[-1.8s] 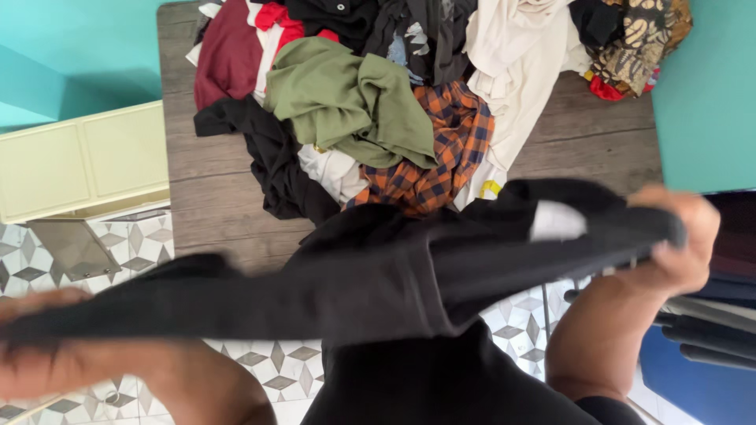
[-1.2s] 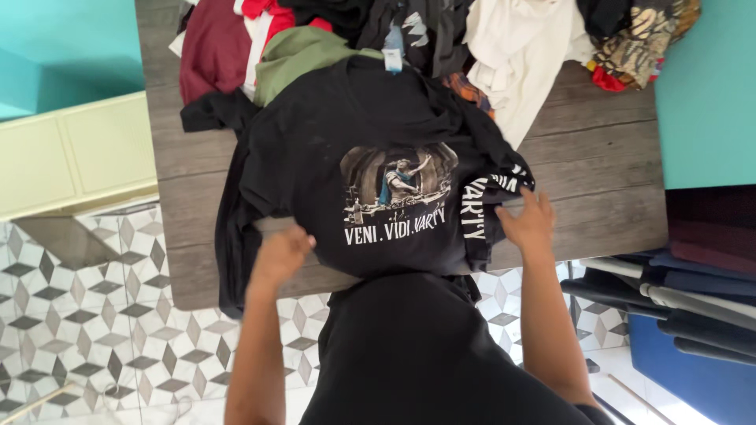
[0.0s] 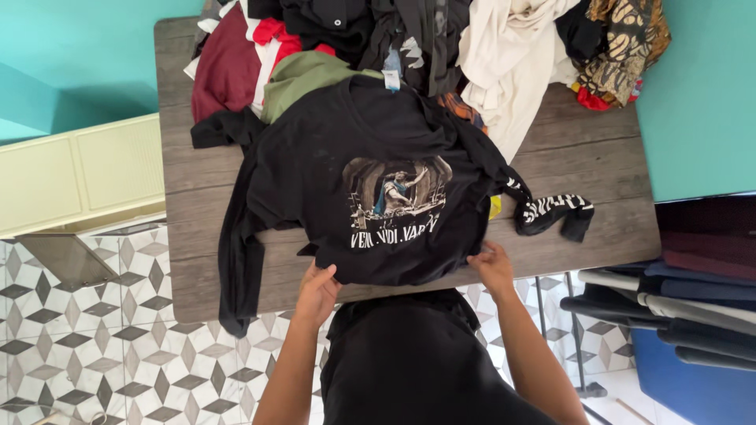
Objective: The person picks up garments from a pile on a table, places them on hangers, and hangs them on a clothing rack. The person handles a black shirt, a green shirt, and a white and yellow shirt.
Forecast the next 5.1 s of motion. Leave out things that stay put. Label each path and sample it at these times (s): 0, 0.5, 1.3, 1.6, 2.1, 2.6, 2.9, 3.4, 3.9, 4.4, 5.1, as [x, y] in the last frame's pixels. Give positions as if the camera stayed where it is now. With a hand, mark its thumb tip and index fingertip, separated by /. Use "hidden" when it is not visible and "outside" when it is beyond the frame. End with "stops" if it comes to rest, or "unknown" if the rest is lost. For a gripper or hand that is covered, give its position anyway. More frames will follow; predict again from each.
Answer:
black long-sleeve printed shirt: [378, 183] [378, 178] [372, 179] [375, 188] [374, 182] [381, 177] [385, 178] [388, 176] [382, 187] [379, 174] [394, 203]
left hand: [333, 266]/[335, 245] [317, 241]/[318, 225] [296, 227]/[292, 219] [316, 257]/[313, 252] [287, 253]/[277, 251] [298, 146]/[287, 128] [300, 122]/[295, 109] [251, 100]/[250, 97] [257, 114]/[254, 114] [229, 62]/[221, 70] [294, 208]/[289, 209]
right hand: [468, 253]/[482, 239] [517, 217]/[522, 231] [521, 217]/[517, 228] [483, 249]/[489, 264] [484, 255]/[495, 256] [469, 139]/[472, 133] [447, 132]/[452, 123] [508, 72]/[507, 75] [489, 91]/[491, 89] [507, 38]/[512, 39] [525, 181]/[528, 183]

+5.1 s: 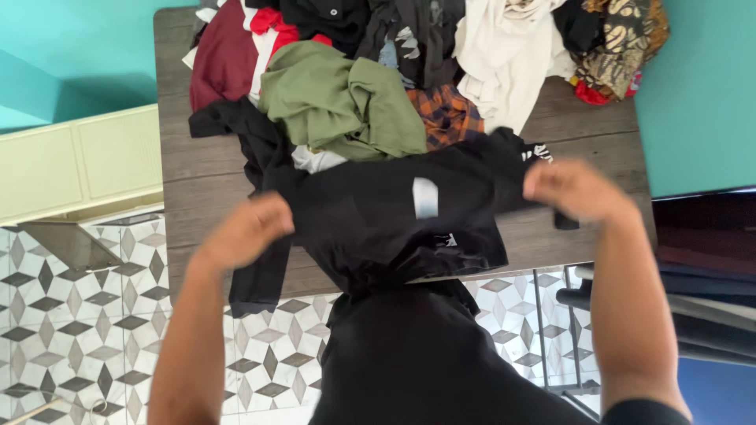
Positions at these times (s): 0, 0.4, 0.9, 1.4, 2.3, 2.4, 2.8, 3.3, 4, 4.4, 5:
coral-red plastic hanger: hidden hidden hidden hidden outside outside outside outside outside outside [475, 219]
left hand: [286, 219]/[281, 219] [277, 183]/[273, 180] [351, 227]/[339, 198] [322, 252]/[302, 229] [477, 276]/[485, 272] [492, 291]/[501, 288] [520, 313]/[528, 309] [520, 313]/[527, 307] [520, 315]/[528, 309] [528, 327]/[538, 320] [495, 306]/[495, 258]
right hand: [527, 189]/[530, 192] [485, 160]/[488, 153] [433, 224]/[443, 194] [483, 251]/[498, 232] [643, 411]/[649, 406] outside outside outside outside outside [484, 294]/[500, 291]

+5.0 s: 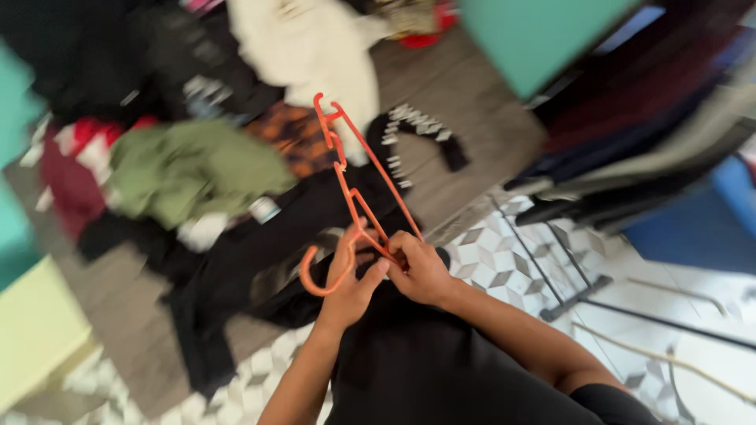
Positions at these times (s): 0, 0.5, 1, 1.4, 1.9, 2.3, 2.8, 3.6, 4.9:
black long-sleeve printed shirt: [283, 257] [283, 257] [313, 246] [311, 256] [305, 255] [308, 254] [305, 254] [304, 254] [293, 245]
coral-red plastic hanger: [364, 201] [236, 246] [179, 217] [197, 186] [251, 156] [302, 187] [285, 201] [273, 201] [242, 213]
left hand: [386, 267]/[366, 225] [218, 273]/[222, 266] [176, 246]/[168, 237] [193, 208]/[187, 202] [244, 184]/[243, 177] [275, 211]/[278, 202] [253, 223]/[257, 212] [242, 201]/[248, 211] [212, 227]/[217, 229]
right hand: [385, 261]/[395, 251] [278, 294]/[261, 280] [330, 181]/[334, 169] [327, 181]/[327, 180] [318, 175]/[322, 174] [323, 168]/[325, 167] [322, 156]/[322, 154] [312, 150]/[311, 154] [307, 120]/[310, 120]

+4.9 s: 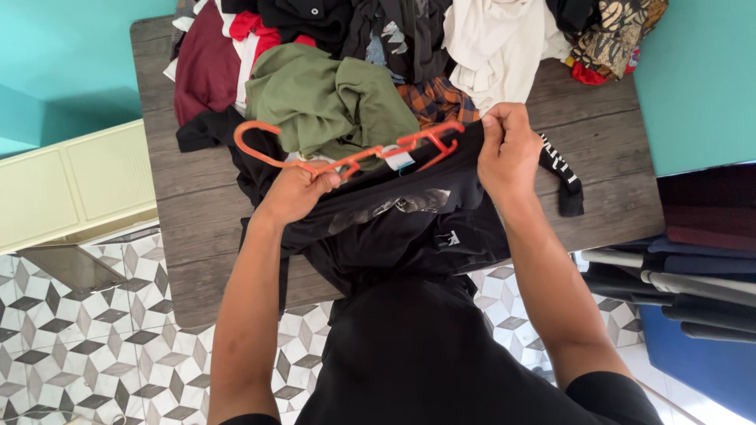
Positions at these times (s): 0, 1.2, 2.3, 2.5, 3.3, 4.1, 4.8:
black long-sleeve printed shirt: [390, 218] [383, 231] [392, 210] [387, 204] [393, 221] [393, 224] [413, 185]
coral-red plastic hanger: [354, 168] [353, 178] [393, 146] [405, 128] [388, 149] [393, 161] [315, 113]
left hand: [339, 177]/[340, 180] [369, 191]/[367, 188] [300, 173]/[306, 155] [286, 183]/[292, 158] [293, 170]/[296, 162] [301, 203]/[299, 188] [208, 194]/[195, 182]
right hand: [491, 112]/[495, 113] [379, 165]/[382, 160] [460, 145]/[460, 129] [468, 137]/[472, 120] [472, 156]/[471, 138] [494, 156]/[491, 130] [587, 193]/[574, 166]

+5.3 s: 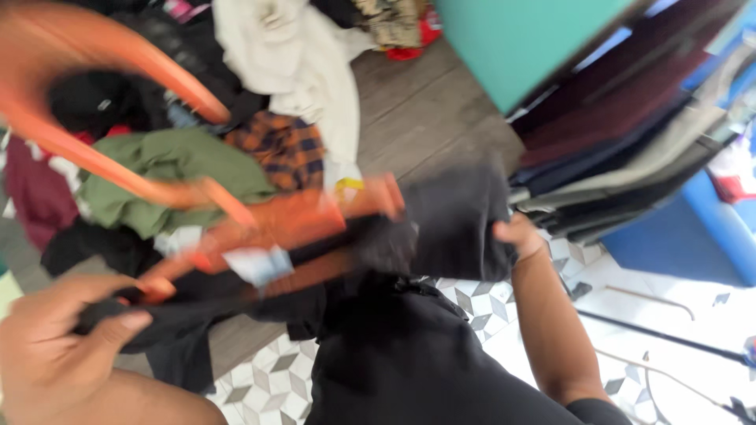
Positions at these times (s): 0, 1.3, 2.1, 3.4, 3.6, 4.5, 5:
black long-sleeve printed shirt: [360, 260] [711, 247] [651, 190] [659, 185] [651, 186] [598, 198] [592, 199]
coral-red plastic hanger: [266, 230] outside outside outside [751, 134] [711, 143] [709, 133]
left hand: [138, 321]/[141, 298] [650, 260]/[645, 251] [631, 210]/[628, 206] [628, 183]/[629, 179] [618, 184]/[620, 180] [562, 144]/[577, 136] [561, 128]/[574, 115]
right hand: [494, 229]/[466, 216] [592, 296]/[626, 291] [594, 299]/[608, 290] [593, 299]/[605, 290] [593, 299]/[603, 291] [652, 241]/[693, 236] [679, 246]/[688, 248]

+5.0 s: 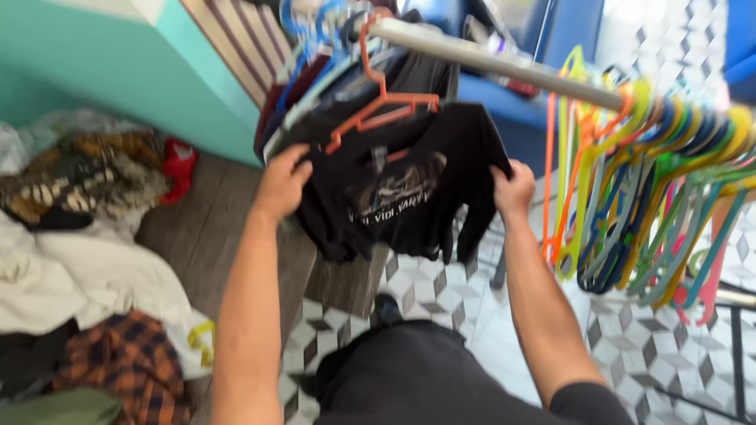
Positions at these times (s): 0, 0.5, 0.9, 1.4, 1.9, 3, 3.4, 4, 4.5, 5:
black long-sleeve printed shirt: [396, 189] [399, 155] [393, 161] [393, 151] [383, 167] [378, 174] [380, 182] [392, 187] stops
bright orange plastic hanger: [562, 177] [562, 177] [562, 177] [562, 177] [562, 177] [552, 163] [538, 161] [517, 156] [489, 110] hidden
left hand: [312, 167]/[315, 149] [371, 177]/[362, 154] [380, 172]/[370, 148] [374, 206]/[366, 201] [354, 257]/[348, 258] [330, 313]/[324, 312] [345, 330]/[337, 331] [328, 355]/[322, 349] [324, 377]/[319, 365] [255, 423]/[248, 408]
right hand: [494, 168]/[501, 165] [450, 258]/[461, 236] [437, 287]/[441, 266] [495, 241]/[506, 221] [517, 217]/[537, 190] [526, 227]/[535, 210] [515, 224]/[522, 217] [488, 221]/[501, 213] [485, 182]/[500, 170] [347, 217]/[357, 184]

